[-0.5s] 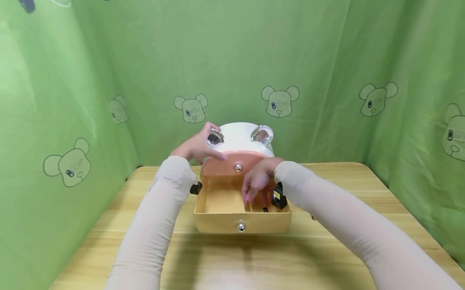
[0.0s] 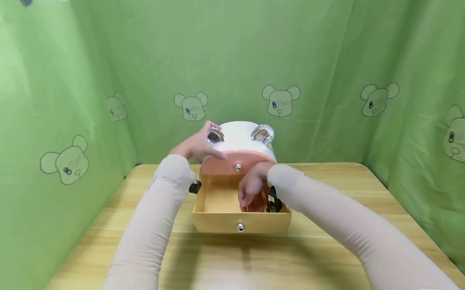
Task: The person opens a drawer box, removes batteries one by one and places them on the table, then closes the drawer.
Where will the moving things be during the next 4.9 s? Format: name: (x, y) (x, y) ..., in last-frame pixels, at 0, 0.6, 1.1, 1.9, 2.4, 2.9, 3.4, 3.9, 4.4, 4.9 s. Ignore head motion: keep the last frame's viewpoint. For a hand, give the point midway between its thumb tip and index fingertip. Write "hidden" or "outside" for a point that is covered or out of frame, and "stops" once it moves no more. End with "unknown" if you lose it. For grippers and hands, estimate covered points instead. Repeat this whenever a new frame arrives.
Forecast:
black and gold battery: hidden hidden (248, 209) (248, 205) (250, 205) (249, 204) (249, 203) (249, 203) (249, 198) (250, 192)
right hand: (256, 208) (257, 209) (257, 208) (262, 205) (264, 205) (263, 205) (264, 204) (264, 204) (263, 199) (263, 197)

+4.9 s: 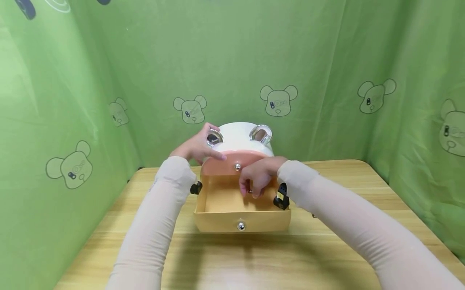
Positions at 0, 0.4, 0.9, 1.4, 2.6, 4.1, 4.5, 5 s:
black and gold battery: (250, 191) (251, 189) (256, 187) (261, 184) (270, 182) (286, 178) (292, 179) (297, 178)
right hand: (263, 195) (262, 195) (265, 192) (271, 189) (280, 187) (296, 184) (302, 184) (305, 182)

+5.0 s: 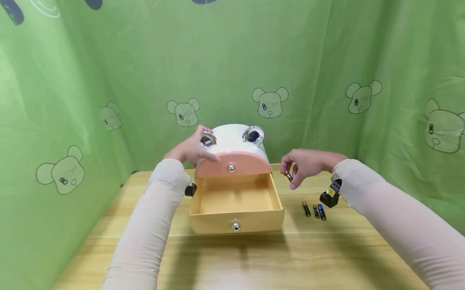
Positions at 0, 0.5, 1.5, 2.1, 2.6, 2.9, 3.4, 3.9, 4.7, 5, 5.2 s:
black and gold battery: (289, 177) (296, 178) (306, 181) (310, 184) (312, 187) (315, 189) (319, 191) (322, 196) (327, 202) (328, 206) (328, 206)
right hand: (297, 181) (303, 182) (314, 184) (318, 186) (320, 189) (323, 191) (326, 193) (329, 197) (335, 204) (336, 207) (336, 208)

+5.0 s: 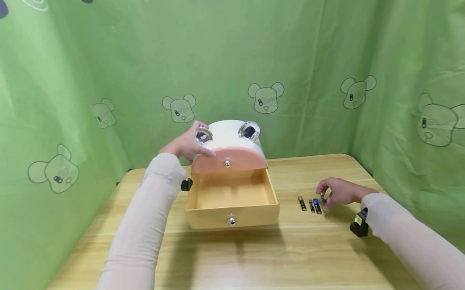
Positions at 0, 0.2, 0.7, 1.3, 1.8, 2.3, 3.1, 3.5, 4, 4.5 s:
right hand: (331, 201) (332, 203) (332, 205) (333, 208) (333, 209) (333, 209) (334, 209) (334, 209) (331, 199) (314, 197)

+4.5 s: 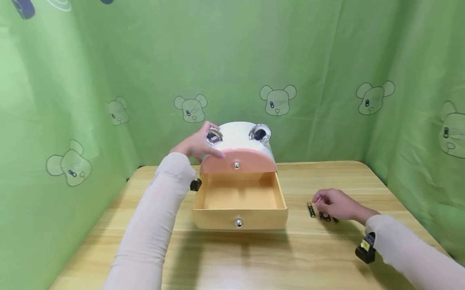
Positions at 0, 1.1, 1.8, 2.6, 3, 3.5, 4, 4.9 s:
yellow drawer with silver knob: (239, 204) (239, 204) (239, 204) (240, 200) (239, 195) (238, 190) (239, 186) (239, 182)
right hand: (323, 203) (255, 256) (240, 227) (244, 219) (242, 211) (244, 199) (247, 192) (248, 187)

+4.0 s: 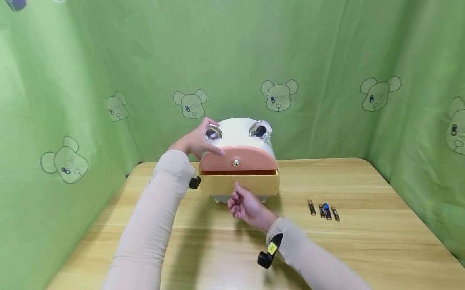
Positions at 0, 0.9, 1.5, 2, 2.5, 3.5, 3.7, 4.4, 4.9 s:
left hand: (232, 140) (232, 140) (232, 140) (232, 140) (233, 139) (235, 154) stops
right hand: (247, 190) (248, 185) (243, 192) (248, 201) stops

